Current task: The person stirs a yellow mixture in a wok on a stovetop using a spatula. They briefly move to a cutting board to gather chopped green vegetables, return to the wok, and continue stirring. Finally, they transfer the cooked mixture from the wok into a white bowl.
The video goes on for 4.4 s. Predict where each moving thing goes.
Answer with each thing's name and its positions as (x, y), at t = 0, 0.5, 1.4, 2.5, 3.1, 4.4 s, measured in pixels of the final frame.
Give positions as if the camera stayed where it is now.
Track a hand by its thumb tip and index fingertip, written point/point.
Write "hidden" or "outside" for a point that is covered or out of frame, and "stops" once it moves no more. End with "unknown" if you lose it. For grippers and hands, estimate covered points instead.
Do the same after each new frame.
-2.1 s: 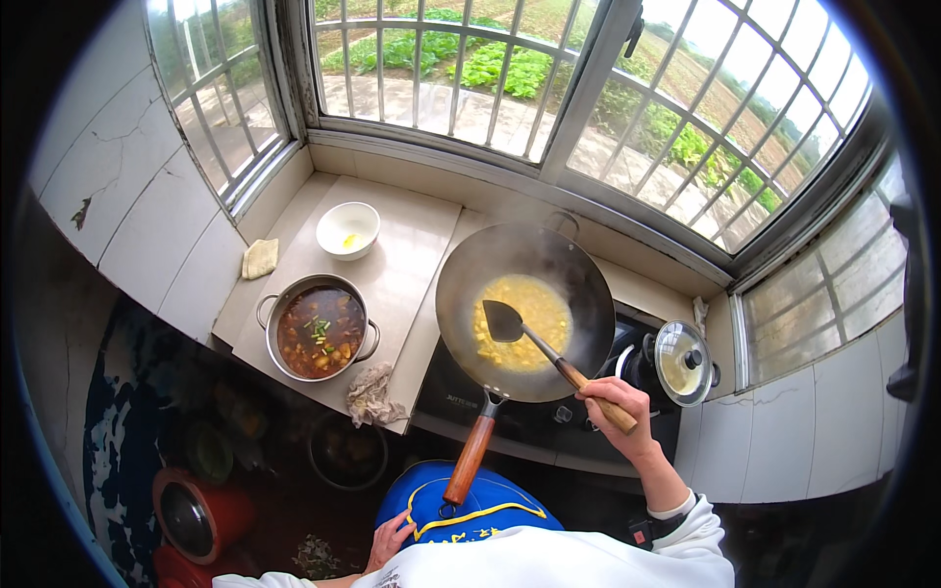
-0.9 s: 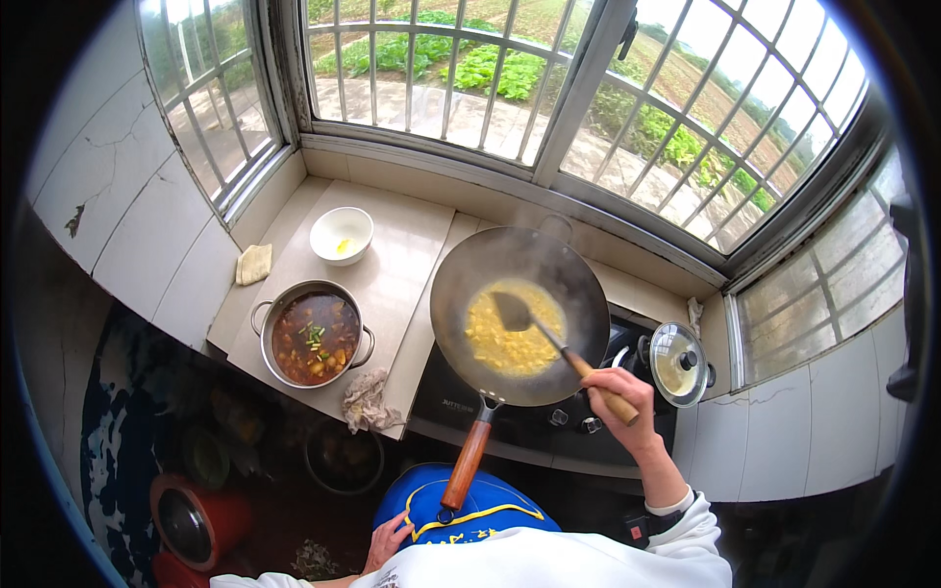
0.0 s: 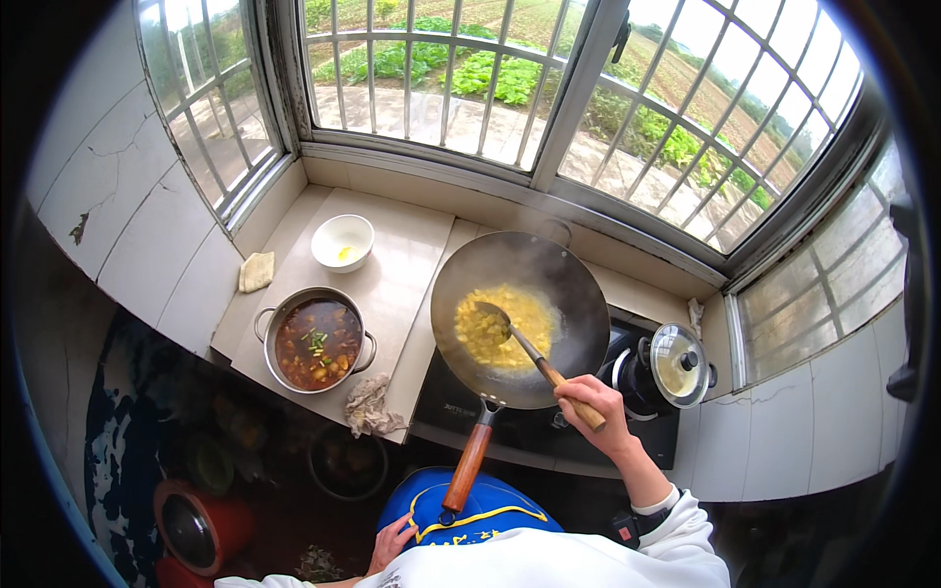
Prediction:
metal spatula with wooden handle: (537, 359) (558, 363) (546, 384) (538, 390) (569, 393) (533, 378)
right hand: (564, 400)/(562, 390) (582, 409)/(580, 396) (579, 430)/(576, 418) (569, 442)/(563, 431) (591, 444)/(591, 435) (558, 429)/(554, 418)

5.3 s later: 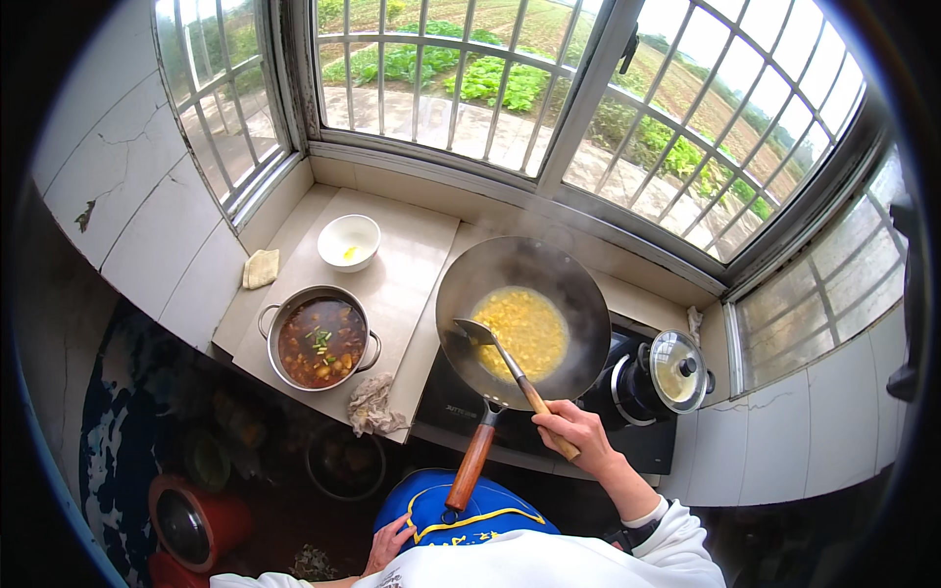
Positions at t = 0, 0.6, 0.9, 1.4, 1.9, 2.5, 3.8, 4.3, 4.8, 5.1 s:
metal spatula with wooden handle: (519, 379) (616, 344) (585, 343) (531, 345) (551, 356) (539, 357) (550, 360) (526, 364) (520, 370) (515, 368)
right hand: (542, 429)/(537, 419) (642, 352)/(640, 352) (604, 346)/(597, 346) (559, 391)/(556, 380) (579, 399)/(578, 389) (571, 402)/(568, 394) (572, 402)/(572, 393) (552, 417)/(550, 405) (546, 424)/(541, 414) (545, 419)/(539, 410)

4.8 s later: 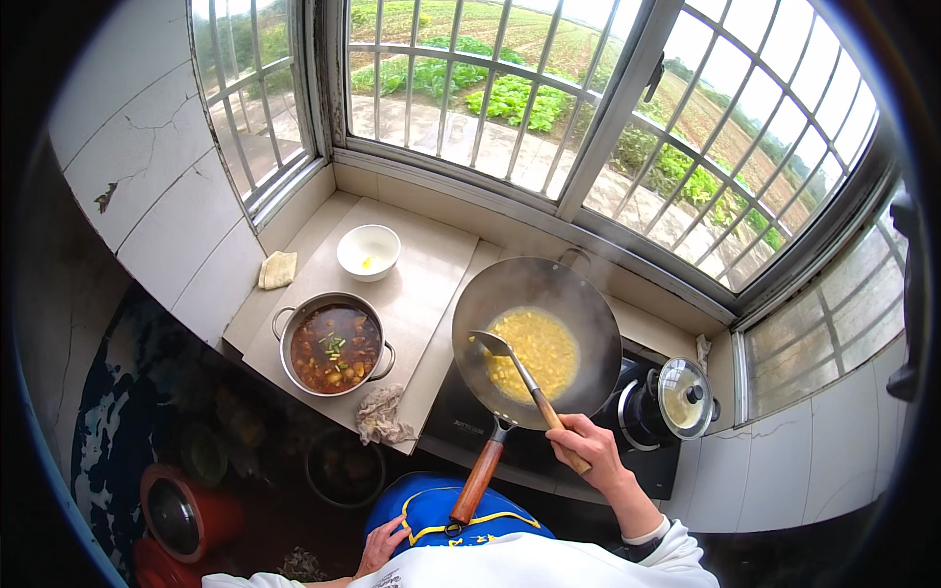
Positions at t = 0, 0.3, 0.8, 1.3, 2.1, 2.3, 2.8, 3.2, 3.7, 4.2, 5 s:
metal spatula with wooden handle: (532, 390) (528, 387) (628, 387) (575, 377) (570, 379) (556, 399) (549, 403) (545, 403) (555, 387) (561, 384) (550, 400)
right hand: (554, 444)/(551, 434) (553, 438)/(549, 429) (654, 371)/(649, 379) (609, 389)/(600, 385) (594, 429)/(594, 415) (588, 450)/(585, 439) (578, 452)/(575, 441) (575, 448)/(571, 439) (583, 428)/(581, 420) (592, 429)/(590, 420) (585, 448)/(581, 438)

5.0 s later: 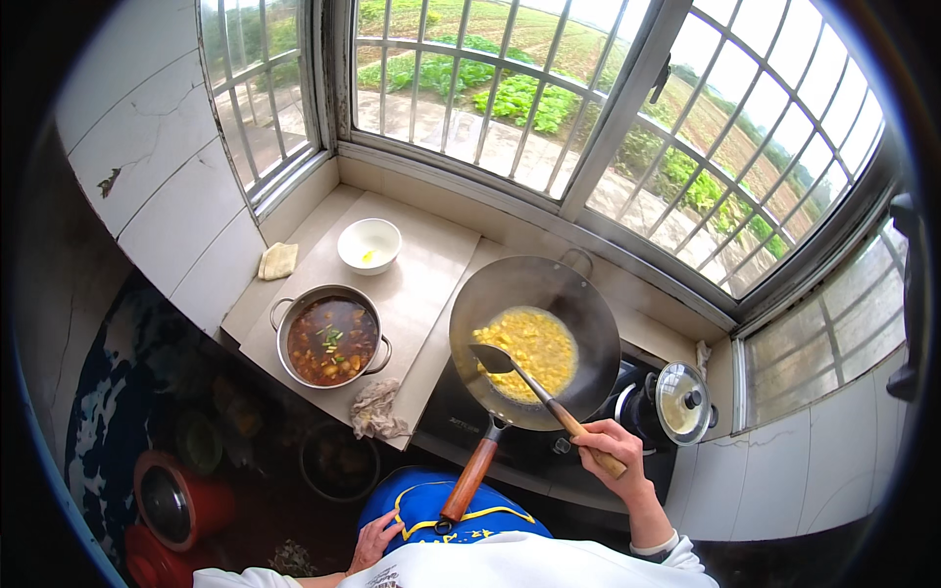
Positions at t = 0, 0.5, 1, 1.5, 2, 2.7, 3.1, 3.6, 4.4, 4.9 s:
metal spatula with wooden handle: (545, 400) (549, 397) (546, 402) (539, 402) (599, 380) (553, 370) (563, 372) (544, 388) (538, 391) (606, 382)
right hand: (579, 449)/(576, 439) (581, 448)/(579, 438) (578, 453)/(574, 443) (573, 453)/(568, 442) (635, 397)/(631, 395) (588, 399)/(584, 393) (592, 417)/(590, 407) (579, 435)/(575, 426) (569, 441)/(566, 431) (638, 388)/(635, 390)

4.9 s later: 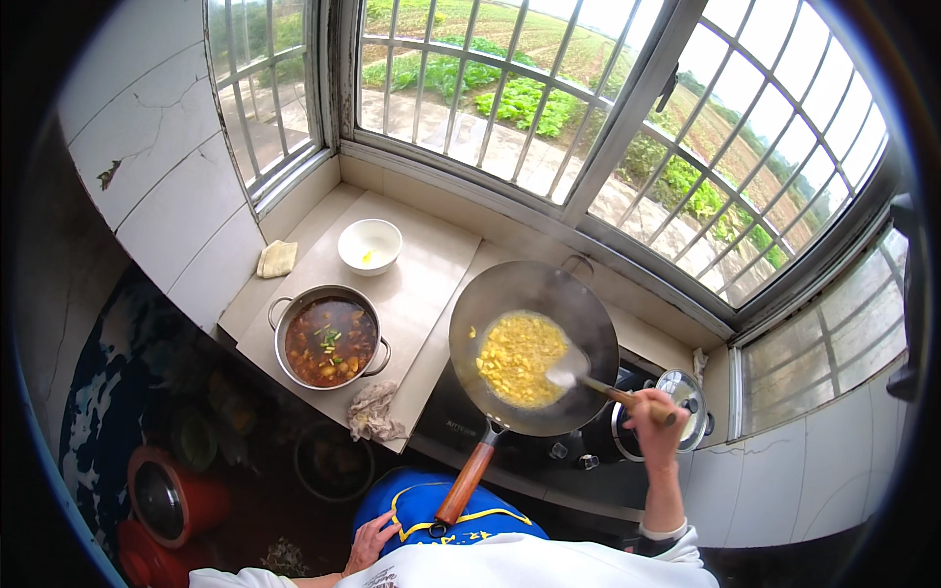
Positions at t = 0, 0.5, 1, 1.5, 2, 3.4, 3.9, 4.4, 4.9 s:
metal spatula with wooden handle: (606, 390) (561, 375) (542, 356) (545, 365) (538, 369) (569, 367) (587, 389) (566, 405) (555, 403)
right hand: (637, 396)/(635, 397) (602, 379)/(594, 379) (562, 403)/(564, 392) (567, 420)/(567, 407) (557, 421)/(557, 410) (598, 405)/(596, 398) (609, 432)/(609, 424) (588, 452)/(591, 442) (581, 459)/(580, 450)

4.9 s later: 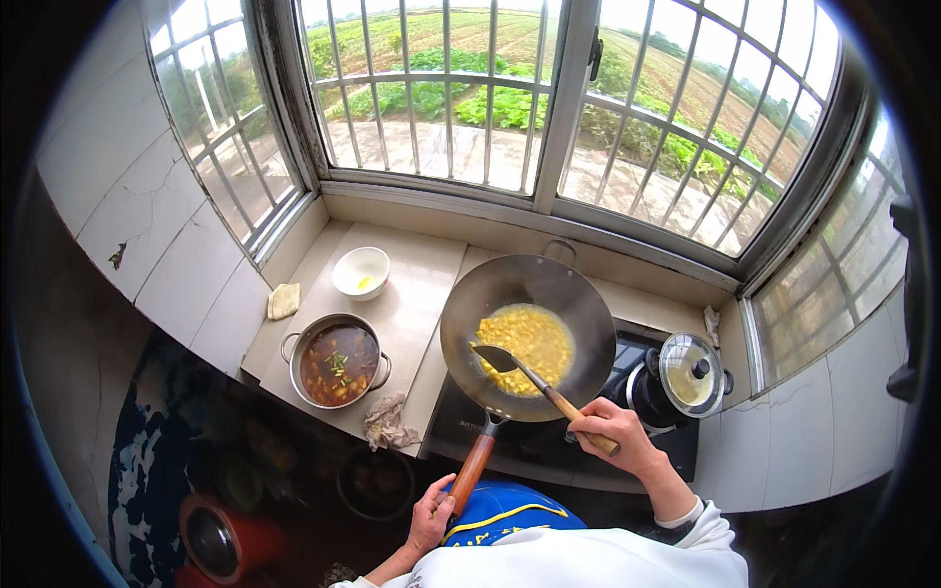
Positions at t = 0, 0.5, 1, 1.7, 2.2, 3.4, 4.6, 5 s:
metal spatula with wooden handle: (543, 387) (528, 389) (537, 374) (523, 378) (523, 378) (523, 378) hidden hidden
left hand: (451, 497)/(450, 476) (455, 500)/(452, 477) (347, 394)/(356, 387) (368, 295)/(375, 312) (372, 281)/(378, 281) (367, 290)/(371, 289) (651, 564)/(658, 549) outside
right hand: (576, 437)/(572, 428) (568, 435)/(561, 428) (577, 399)/(574, 397) (556, 428)/(546, 405) (291, 579)/(314, 585) (368, 574)/(358, 534) unknown

